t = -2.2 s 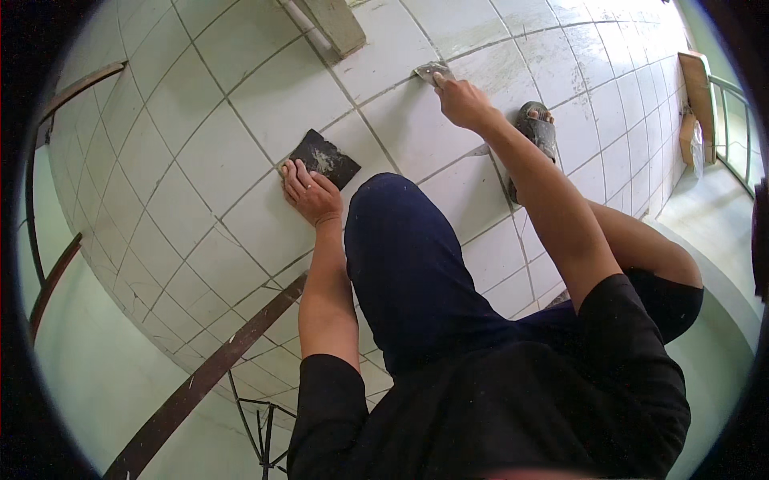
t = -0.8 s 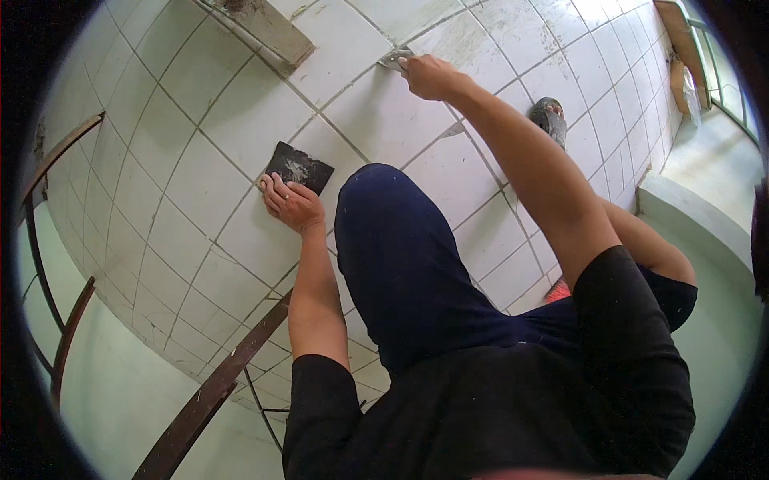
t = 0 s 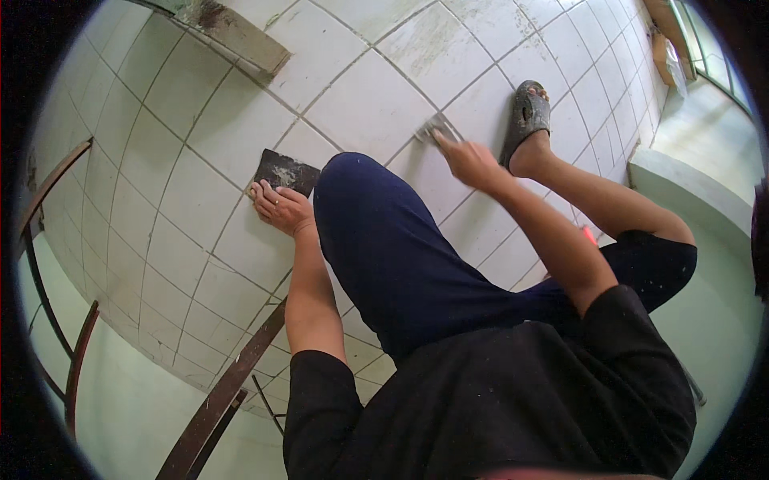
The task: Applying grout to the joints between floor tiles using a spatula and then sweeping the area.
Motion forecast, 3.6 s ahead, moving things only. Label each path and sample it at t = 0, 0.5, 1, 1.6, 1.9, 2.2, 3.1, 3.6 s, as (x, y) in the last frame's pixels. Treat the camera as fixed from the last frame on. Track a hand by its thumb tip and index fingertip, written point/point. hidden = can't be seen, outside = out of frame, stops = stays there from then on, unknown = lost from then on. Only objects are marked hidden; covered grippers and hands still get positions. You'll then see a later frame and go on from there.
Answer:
narrow metal putty knife: (441, 133) (459, 187) (461, 200) (474, 128) (486, 158) (471, 92) (496, 106) (473, 104)
wide black grout scraper: (286, 176) (285, 177) (275, 175) (357, 96) (353, 96) (363, 90) stops
left hand: (278, 188)/(263, 180) (277, 186)/(263, 178) (272, 186)/(259, 178) (340, 99)/(331, 83) (339, 98)/(334, 81) (350, 93)/(344, 77) stops
right hand: (452, 154)/(439, 131) (468, 202)/(455, 176) (466, 214)/(456, 189) (482, 156)/(474, 132) (493, 178)/(484, 154) (482, 119)/(474, 100) (498, 114)/(493, 106) (479, 119)/(473, 104)

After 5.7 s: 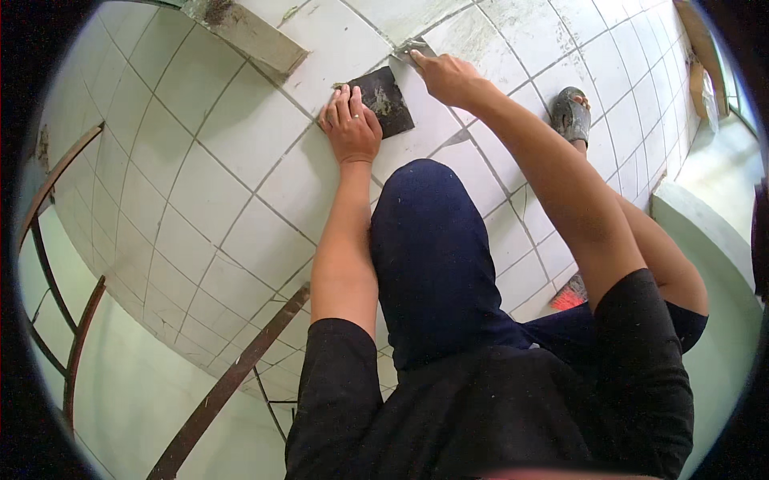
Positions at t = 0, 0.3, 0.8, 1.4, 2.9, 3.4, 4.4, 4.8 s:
narrow metal putty knife: (416, 53) (405, 52) (401, 60) (427, 61) (402, 112) (437, 136) (458, 83) (461, 112)
left hand: (366, 105)/(357, 87) (360, 110)/(351, 93) (355, 116)/(346, 99) (360, 111)/(351, 92) (357, 116)/(358, 88) (355, 114)/(357, 88) (358, 112)/(357, 89) (356, 119)/(350, 99)
right hand: (423, 71)/(414, 52) (410, 68)/(405, 51) (412, 72)/(404, 65) (427, 75)/(422, 57) (437, 128)/(403, 106) (461, 154)/(435, 130) (456, 92)/(463, 84) (461, 123)/(459, 104)

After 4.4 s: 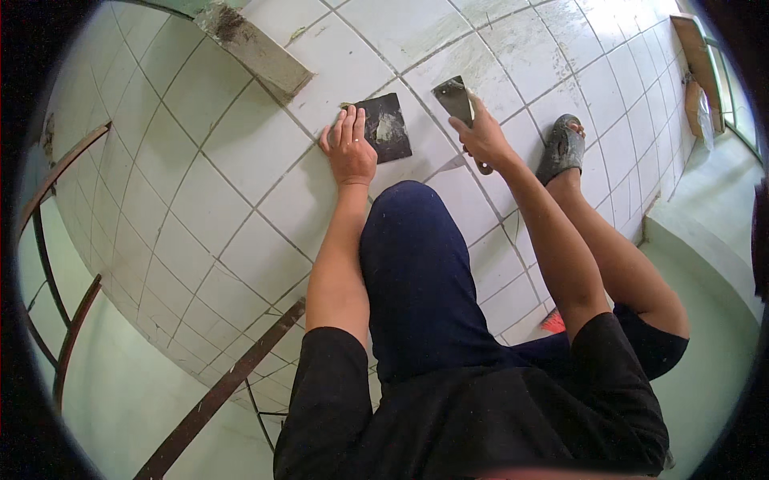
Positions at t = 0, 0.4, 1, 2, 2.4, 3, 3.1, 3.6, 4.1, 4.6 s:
narrow metal putty knife: (459, 108) (460, 137) (456, 142) (468, 75) (460, 140) (475, 121) (479, 149) (494, 84) (505, 71) (515, 60)
wide black grout scraper: (380, 128) (376, 139) (374, 130) (375, 130) (363, 136) (364, 137) (372, 132) (375, 130) (379, 127) (387, 123)
left hand: (360, 133)/(361, 110) (359, 140)/(353, 119) (359, 131)/(354, 112) (358, 133)/(353, 114) (350, 139)/(344, 119) (356, 134)/(351, 115) (355, 135)/(349, 115) (363, 129)/(358, 109) stops
right hand: (456, 118)/(463, 109) (460, 148)/(459, 129) (453, 152)/(455, 144) (467, 85)/(468, 84) (461, 142)/(460, 130) (482, 127)/(479, 110) (478, 157)/(477, 140) (493, 91)/(492, 81) (496, 42)/(495, 51) (504, 74)/(505, 74)

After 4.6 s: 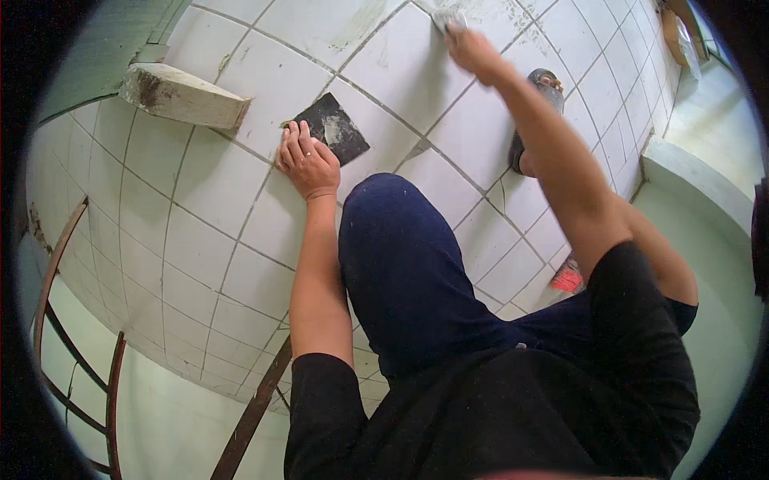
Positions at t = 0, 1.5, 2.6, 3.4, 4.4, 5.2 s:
narrow metal putty knife: (451, 24) (403, 122) (356, 95) (360, 20) (371, 52) (362, 15)
wide black grout scraper: (330, 131) (316, 147) (316, 146) (332, 129) (319, 144) (322, 143)
left hand: (311, 142)/(299, 124) (302, 152)/(290, 134) (302, 157)/(290, 139) (314, 143)/(301, 125) stops
right hand: (441, 43)/(444, 42) (407, 127)/(402, 115) (355, 105)/(348, 92) (358, 35)/(356, 32) (379, 55)/(388, 64) (374, 17)/(376, 18)

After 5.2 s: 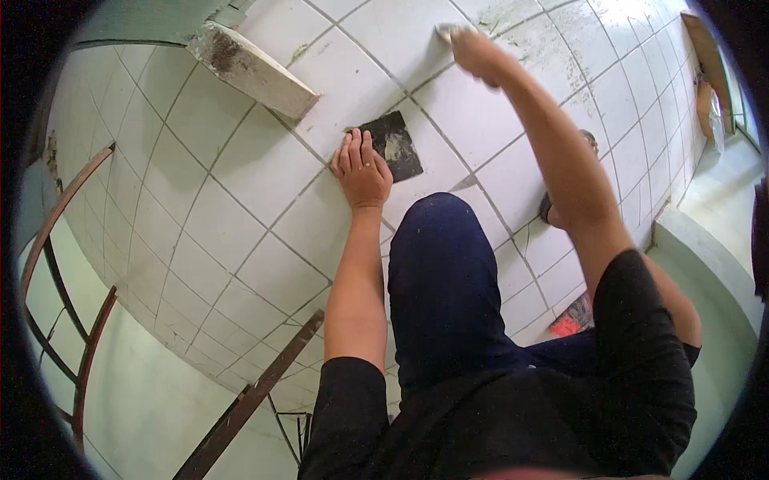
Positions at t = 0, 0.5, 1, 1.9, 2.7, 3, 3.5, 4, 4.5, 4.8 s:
narrow metal putty knife: (455, 36) (471, 54) (457, 67) (422, 141) (428, 136) (439, 183) (423, 160) (434, 143) (437, 131) (340, 30)
wide black grout scraper: (389, 148) (384, 150) (385, 148) (396, 129) (395, 126) (392, 138) stops
right hand: (467, 42)/(467, 43) (471, 56)/(471, 54) (463, 81)/(468, 53) (439, 169)/(421, 143) (441, 167)/(433, 139) (450, 199)/(443, 178) (428, 164)/(442, 188) (440, 154)/(451, 183) (433, 148)/(447, 131) (362, 30)/(363, 24)

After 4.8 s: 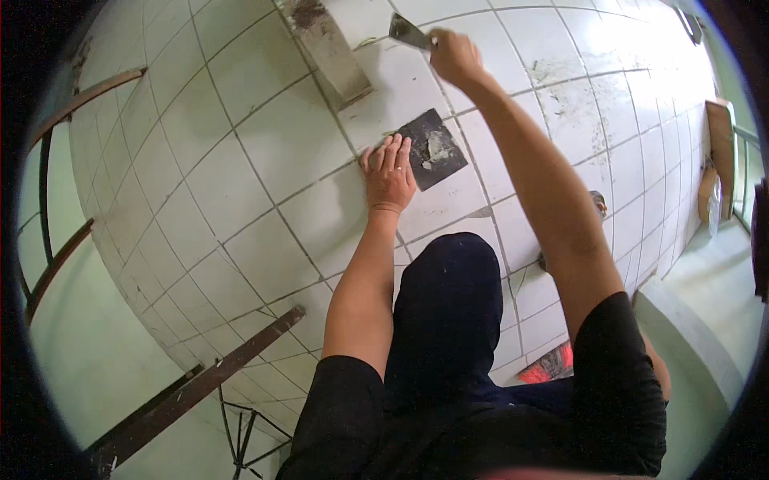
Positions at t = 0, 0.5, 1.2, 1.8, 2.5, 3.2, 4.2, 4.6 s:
narrow metal putty knife: (413, 36) (442, 104) (396, 66) (439, 70) (513, 106) (573, 177) (564, 106) (572, 139)
right hand: (434, 43)/(435, 38) (454, 123)/(449, 107) (403, 95)/(404, 95) (445, 94)/(439, 80) (512, 132)/(514, 114) (578, 192)/(572, 186) (575, 130)/(570, 125) (583, 159)/(578, 154)

